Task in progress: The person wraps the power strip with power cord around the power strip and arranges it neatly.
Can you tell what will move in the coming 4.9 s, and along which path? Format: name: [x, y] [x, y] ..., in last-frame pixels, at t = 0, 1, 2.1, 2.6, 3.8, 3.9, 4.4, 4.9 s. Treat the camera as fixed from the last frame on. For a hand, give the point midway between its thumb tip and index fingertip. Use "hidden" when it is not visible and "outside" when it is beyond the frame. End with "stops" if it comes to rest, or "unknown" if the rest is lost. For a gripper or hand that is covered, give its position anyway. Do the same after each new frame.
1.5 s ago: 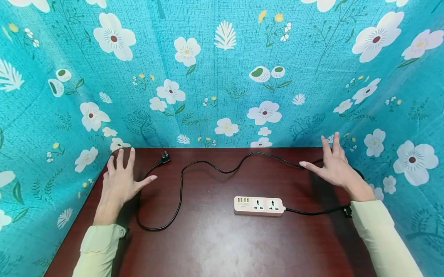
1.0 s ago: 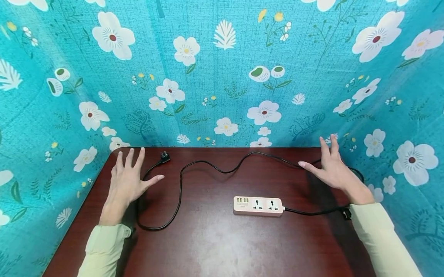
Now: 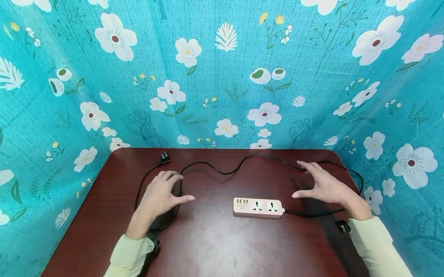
pale pink power strip with black cord: [257, 207] [257, 207] [257, 207] [258, 207] [253, 201] [254, 200] [249, 191] [243, 185]
left hand: [191, 189] [221, 201] [250, 207] [257, 208] [248, 206] [248, 205] [245, 198] [239, 190]
right hand: [300, 178] [293, 215] [297, 217] [296, 215] [290, 204] [291, 202] [288, 195] [288, 192]

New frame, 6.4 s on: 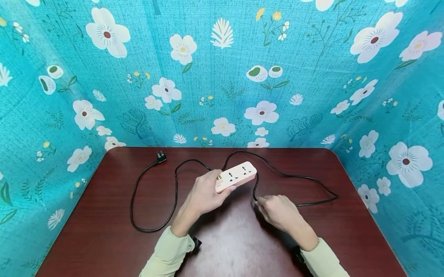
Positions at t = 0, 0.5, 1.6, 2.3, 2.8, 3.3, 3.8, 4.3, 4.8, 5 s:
pale pink power strip with black cord: [234, 177] [238, 184] [239, 203] [239, 197] [239, 198] [236, 206] [237, 202] [236, 198] [233, 197] [226, 191]
left hand: [232, 182] [236, 190] [237, 203] [238, 201] [242, 203] [239, 210] [240, 206] [241, 202] [238, 201] [233, 194]
right hand: [264, 206] [257, 216] [258, 202] [252, 192] [251, 195] [259, 191] [266, 190] [254, 201] unknown

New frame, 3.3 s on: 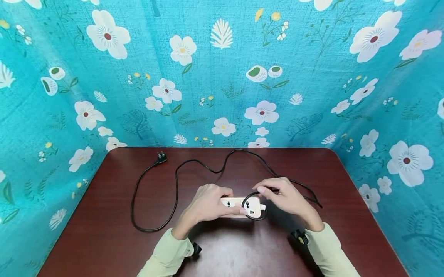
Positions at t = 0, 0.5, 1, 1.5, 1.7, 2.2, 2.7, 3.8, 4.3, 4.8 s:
pale pink power strip with black cord: [237, 206] [237, 202] [236, 198] [234, 197] [227, 191] [222, 182] [225, 186] [235, 214] [235, 220] [239, 216]
left hand: [239, 210] [240, 206] [241, 202] [238, 201] [233, 194] [226, 185] [229, 189] [238, 219] [238, 225] [242, 220]
right hand: [259, 191] [266, 190] [254, 201] unknown

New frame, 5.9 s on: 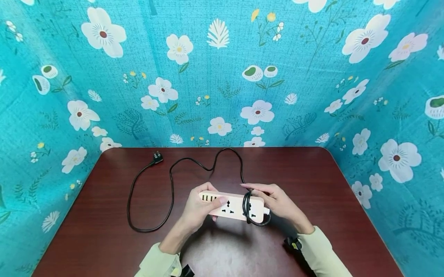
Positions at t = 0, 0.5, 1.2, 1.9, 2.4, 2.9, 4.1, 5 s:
pale pink power strip with black cord: [232, 206] [232, 191] [221, 172] [219, 169] [217, 178] [216, 175] [228, 196] [231, 210]
left hand: [226, 201] [226, 187] [215, 170] [212, 168] [212, 175] [211, 172] [224, 193] [229, 204]
right hand: [250, 189] [245, 192] [238, 195] [242, 200] [248, 207] [249, 198] [260, 195] [253, 187]

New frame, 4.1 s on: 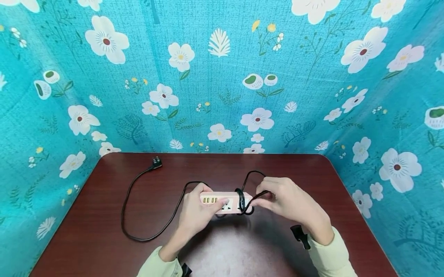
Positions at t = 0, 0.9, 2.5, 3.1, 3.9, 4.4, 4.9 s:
pale pink power strip with black cord: [227, 202] [230, 217] [227, 187] [222, 176] [221, 180] [206, 170] [212, 177]
left hand: [223, 199] [228, 211] [224, 182] [216, 172] [216, 176] [202, 169] [209, 175]
right hand: [260, 202] [253, 194] unknown

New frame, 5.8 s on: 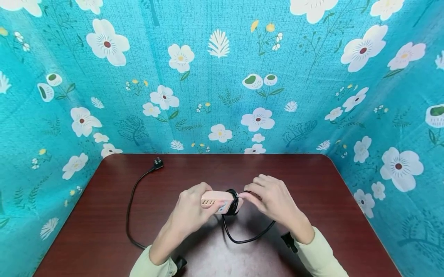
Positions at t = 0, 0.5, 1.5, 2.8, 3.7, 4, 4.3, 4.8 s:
pale pink power strip with black cord: [221, 202] [223, 210] [227, 219] [224, 200] [210, 170] [210, 171] [209, 172] [215, 177]
left hand: [220, 199] [223, 207] [225, 212] [218, 192] [202, 166] [203, 166] [204, 170] [211, 177]
right hand: [246, 195] [249, 199] [248, 208] unknown

